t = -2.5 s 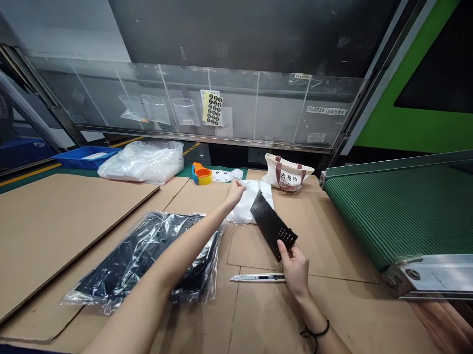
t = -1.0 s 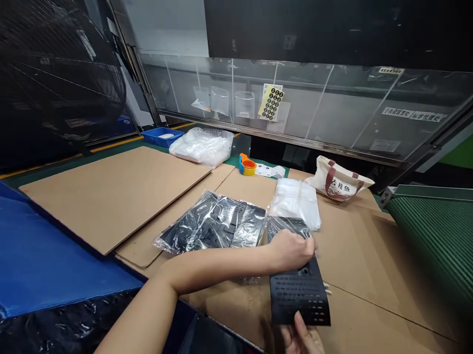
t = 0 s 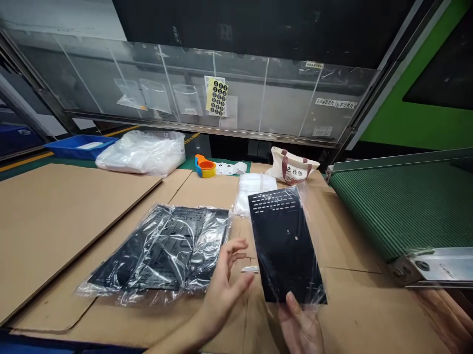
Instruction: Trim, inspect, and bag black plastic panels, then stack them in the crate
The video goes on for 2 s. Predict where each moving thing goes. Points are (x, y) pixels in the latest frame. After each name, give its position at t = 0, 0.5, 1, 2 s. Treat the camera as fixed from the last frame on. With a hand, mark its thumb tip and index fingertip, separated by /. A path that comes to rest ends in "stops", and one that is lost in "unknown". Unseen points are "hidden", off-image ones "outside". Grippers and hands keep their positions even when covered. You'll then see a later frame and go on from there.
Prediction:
black perforated plastic panel: (285, 246) (245, 277) (175, 246) (205, 237)
clear plastic bag: (288, 251) (246, 278) (175, 249) (205, 241)
stack of bagged black panels: (201, 249) (201, 249) (201, 249) (202, 261)
left hand: (254, 274)/(251, 258) (229, 296)/(238, 268) (157, 232)/(157, 223) (197, 238)/(196, 221)

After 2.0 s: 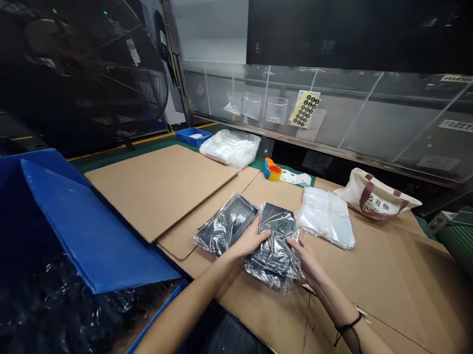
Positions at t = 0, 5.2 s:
left hand: (272, 232)/(268, 216) (164, 317)/(175, 301)

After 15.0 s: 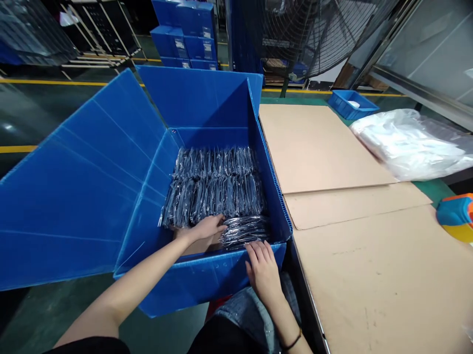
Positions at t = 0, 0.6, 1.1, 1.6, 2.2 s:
stack of bagged black panels: (244, 231) (251, 226) (255, 226) (253, 233) (248, 227)
left hand: (229, 227)/(227, 220) (243, 237)/(252, 222) (245, 242)/(253, 228) (264, 229)/(261, 238) (275, 246)/(273, 242)
right hand: (246, 258)/(243, 244) (245, 257)/(242, 242) (246, 260)/(244, 245) (246, 261)/(244, 243) (276, 301)/(271, 305)

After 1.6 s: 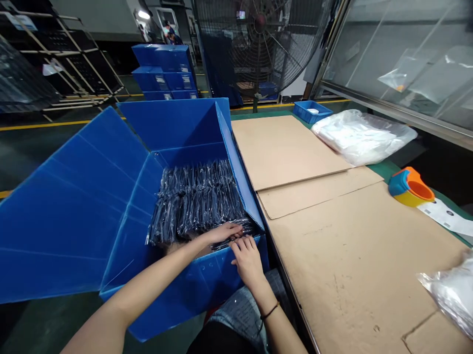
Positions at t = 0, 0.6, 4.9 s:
left hand: (245, 226)/(245, 236) (258, 241)/(257, 238) unknown
right hand: (232, 260)/(229, 243) (261, 290)/(257, 295) unknown

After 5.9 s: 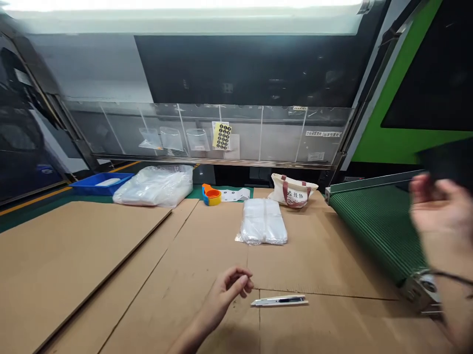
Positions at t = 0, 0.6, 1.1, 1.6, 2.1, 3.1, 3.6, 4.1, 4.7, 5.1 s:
black perforated plastic panel: (395, 237) (258, 244) (253, 256) (257, 252) (258, 254) (262, 252) (260, 249) (264, 248) (269, 243) (270, 244)
left hand: (248, 274)/(251, 277) (238, 250)/(240, 245) (227, 244)/(240, 245) (222, 241)/(243, 242) (222, 246)/(244, 248) (226, 241)/(246, 245) (232, 239)/(239, 242) unknown

